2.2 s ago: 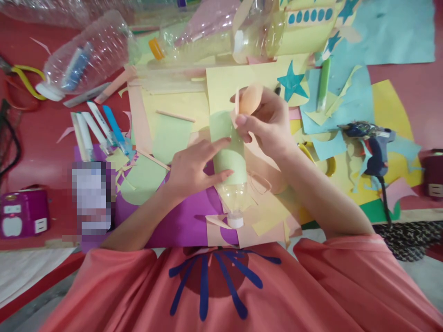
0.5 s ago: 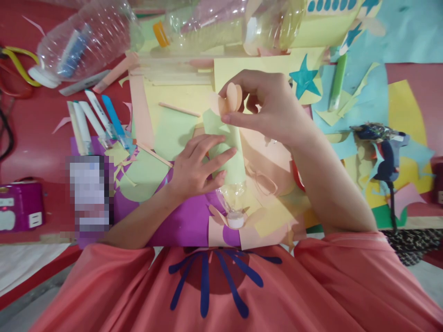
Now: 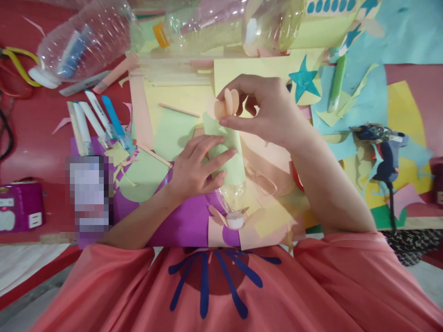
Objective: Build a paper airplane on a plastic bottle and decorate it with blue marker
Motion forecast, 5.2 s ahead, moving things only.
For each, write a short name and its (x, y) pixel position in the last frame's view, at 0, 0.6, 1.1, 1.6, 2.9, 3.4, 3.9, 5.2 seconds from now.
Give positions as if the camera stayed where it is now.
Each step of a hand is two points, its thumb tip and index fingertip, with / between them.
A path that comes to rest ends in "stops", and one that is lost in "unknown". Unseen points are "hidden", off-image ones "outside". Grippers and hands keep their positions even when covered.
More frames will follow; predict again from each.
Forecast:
peach paper tail fin: (227, 104) (225, 107) (228, 106) (228, 107) (217, 116) (211, 120) (222, 110) (226, 111)
left hand: (222, 171)/(235, 152) (221, 171)/(235, 152) (221, 170)/(235, 152) (222, 170)/(234, 152) (222, 170)/(235, 153) (222, 170)/(234, 153) (228, 179)/(226, 138) (224, 174)/(226, 129)
right hand: (215, 122)/(225, 113) (226, 100)/(225, 96) (225, 106)/(233, 98) (222, 115)/(236, 92) (219, 125)/(230, 131) (225, 123)/(224, 124) (233, 115)/(223, 101) (244, 124)/(242, 95)

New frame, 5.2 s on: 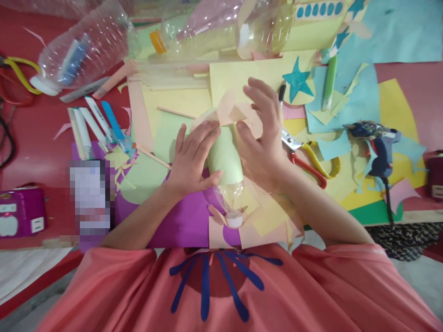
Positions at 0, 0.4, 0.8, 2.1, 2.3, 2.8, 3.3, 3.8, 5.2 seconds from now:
peach paper tail fin: (222, 113) (222, 111) (214, 112) (217, 111) (213, 111) (216, 113) (226, 111) (226, 110) (220, 109)
left hand: (222, 174)/(223, 130) (224, 176)/(225, 132) (224, 184)/(215, 126) (223, 180)/(213, 125) (222, 180)/(211, 123) (223, 180)/(217, 127) (225, 184)/(220, 125) (227, 184)/(219, 124) (224, 174)/(213, 118)
right hand: (240, 124)/(237, 97) (231, 140)/(219, 120) (233, 140)/(215, 120) (236, 142)/(218, 126) (236, 142)/(219, 123) (236, 142)/(222, 119) (231, 141)/(216, 130) (233, 142)/(217, 125) (221, 200)/(216, 160)

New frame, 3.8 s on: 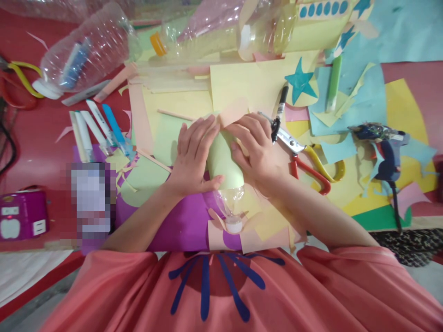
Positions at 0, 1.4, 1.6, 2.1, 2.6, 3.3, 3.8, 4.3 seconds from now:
plastic bottle wrapped in green paper: (226, 170) (225, 167) (227, 167) (228, 157) (225, 99) stops
peach paper tail fin: (226, 114) (221, 113) (225, 112) (229, 101) (234, 26) stops
green paper wing with peach edge strip: (168, 134) (168, 134) (168, 134) (168, 134) (185, 150) (211, 150) (265, 136) (225, 175)
left hand: (227, 189)/(220, 127) (224, 178)/(214, 121) (227, 174)/(221, 123) (202, 146)/(199, 111) (184, 130)/(185, 128) (228, 193)/(237, 166) (230, 184)/(230, 182) (207, 159)/(218, 153)
right hand: (234, 146)/(218, 129) (222, 204)/(217, 164) (224, 204)/(223, 161) (226, 186)/(225, 145) (250, 145)/(244, 120) (238, 167)/(230, 158) (297, 128)/(282, 122) (248, 162)/(239, 158)

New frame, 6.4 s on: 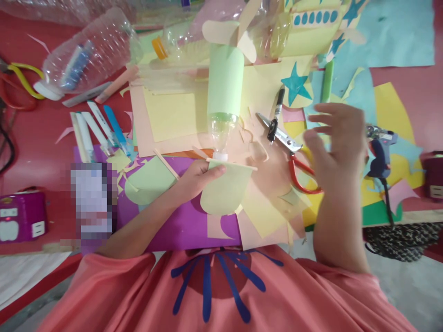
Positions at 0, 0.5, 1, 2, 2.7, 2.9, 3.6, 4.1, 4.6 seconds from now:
blue hot glue gun: (379, 145) (376, 144) (417, 137) (284, 160) (280, 158) (281, 158) (288, 159) (295, 160) (300, 161)
left hand: (228, 169)/(217, 185) (228, 167)/(213, 184) (230, 169)/(213, 183) (232, 179)/(220, 190) (233, 178)/(218, 189) (232, 178)/(219, 188) (231, 173)/(219, 187) (230, 170)/(226, 182) (228, 167)/(210, 183)
right hand: (306, 135)/(314, 114) (353, 166)/(377, 160) (412, 145)/(407, 154) (260, 174)/(275, 183) (257, 172)/(272, 179) (258, 173)/(273, 178) (263, 173)/(283, 181) (266, 175)/(286, 182) (270, 174)/(290, 183)

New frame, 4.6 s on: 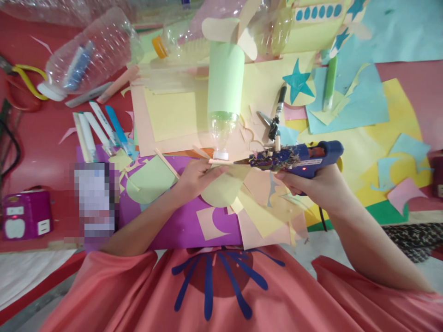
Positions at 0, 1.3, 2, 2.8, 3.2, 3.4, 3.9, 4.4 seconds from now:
blue hot glue gun: (302, 160) (326, 156) (330, 155) (302, 153) (294, 151) (292, 151) (308, 152) (325, 154)
left hand: (229, 166)/(211, 182) (222, 161)/(197, 177) (221, 160)/(195, 177) (224, 161)/(209, 182) (225, 161)/(220, 180) (224, 161)/(222, 178) (223, 161)/(203, 181) (220, 159)/(196, 177)
right hand: (271, 173)/(292, 183) (293, 171)/(308, 178) (296, 169)/(317, 178) (271, 167)/(296, 175) (265, 167)/(290, 174) (263, 166)/(287, 171) (276, 167)/(298, 174) (289, 168)/(315, 178)

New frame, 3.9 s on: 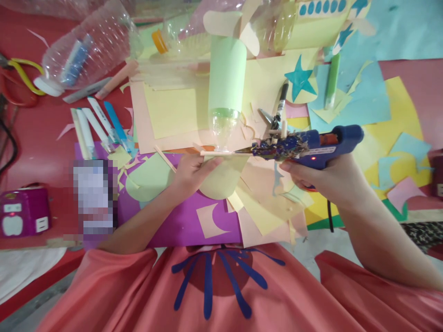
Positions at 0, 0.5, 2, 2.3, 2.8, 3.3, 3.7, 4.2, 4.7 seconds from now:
plastic bottle wrapped in green paper: (226, 95) (226, 95) (226, 95) (226, 95) (223, 97) (227, 138) (215, 137) (235, 142) (237, 141)
peach paper tail fin: (235, 25) (235, 25) (235, 25) (235, 25) (229, 28) (220, 76) (203, 87) (239, 80) (241, 81)
green paper wing with peach edge strip: (222, 175) (222, 174) (209, 158) (179, 140) (169, 137) (174, 151) (179, 164) (190, 160) (170, 139)
blue hot glue gun: (311, 148) (328, 151) hidden (391, 150) stops
left hand: (223, 158)/(203, 178) (221, 157)/(196, 175) (203, 143)/(198, 152) (167, 118)/(165, 119) (162, 112)/(159, 110) unknown
right hand: (277, 164)/(300, 172) (290, 166)/(317, 176) unknown

